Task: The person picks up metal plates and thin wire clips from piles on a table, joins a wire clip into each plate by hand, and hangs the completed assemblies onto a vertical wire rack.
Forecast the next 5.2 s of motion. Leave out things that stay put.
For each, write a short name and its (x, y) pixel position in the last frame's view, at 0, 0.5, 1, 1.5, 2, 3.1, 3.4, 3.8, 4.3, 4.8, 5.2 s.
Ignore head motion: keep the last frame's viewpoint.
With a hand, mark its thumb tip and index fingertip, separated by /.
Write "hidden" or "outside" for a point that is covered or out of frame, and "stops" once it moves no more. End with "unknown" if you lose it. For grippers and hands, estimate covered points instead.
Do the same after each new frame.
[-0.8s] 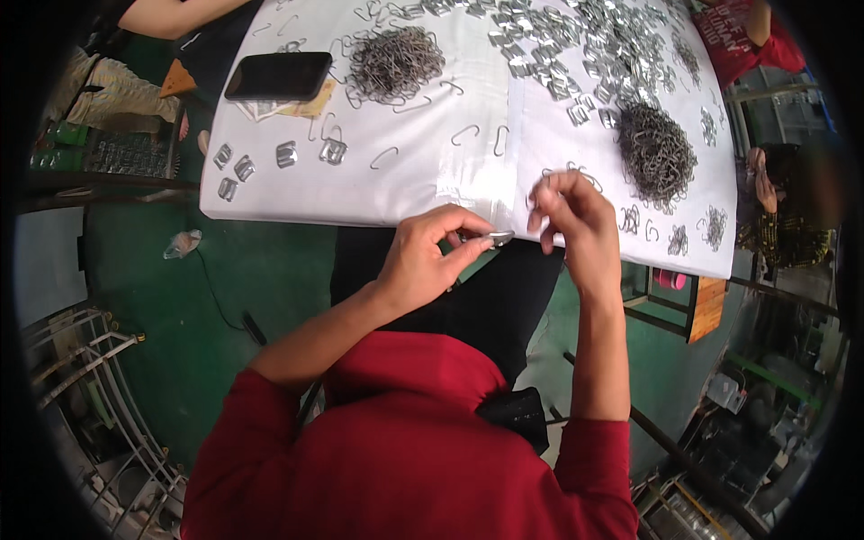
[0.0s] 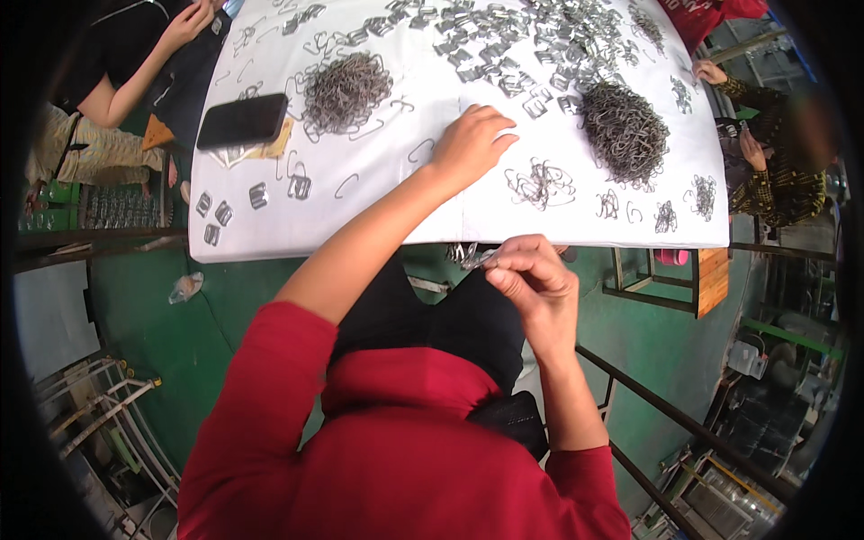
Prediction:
bunch of linked metal plates and clips: (478, 259) (467, 266) (455, 253) (464, 252) (459, 255) (477, 247) (470, 249) (470, 250) (468, 250) (448, 258) (460, 263)
small metal plate: hidden (514, 115) (477, 232) (470, 239) (462, 247) hidden hidden hidden hidden hidden hidden
small metal plate: hidden hidden hidden hidden hidden hidden hidden (454, 138) (476, 234) (458, 250) (471, 256)
thin wire clip: (456, 150) (456, 150) (456, 150) (456, 150) (456, 150) (456, 150) (456, 150) (456, 150) (456, 150) (441, 145) (487, 266)
left hand: (515, 138)/(510, 125) (519, 121)/(511, 117) (454, 233)/(457, 223) (448, 249)/(450, 239) (443, 257)/(445, 248) (451, 145)/(452, 136) (486, 78)/(479, 65) (444, 142)/(445, 131) (459, 241)/(461, 228) (441, 257)/(445, 247) (453, 265)/(457, 250)
right hand: (488, 275)/(490, 264) (474, 275)/(470, 269) (469, 254)/(490, 251) (480, 252)/(493, 243) (426, 139)/(429, 136) (490, 251)/(496, 247) (481, 256)/(488, 253) (480, 255)/(489, 250) (478, 253)/(485, 245) (442, 146)/(459, 143) (507, 239)/(500, 243)

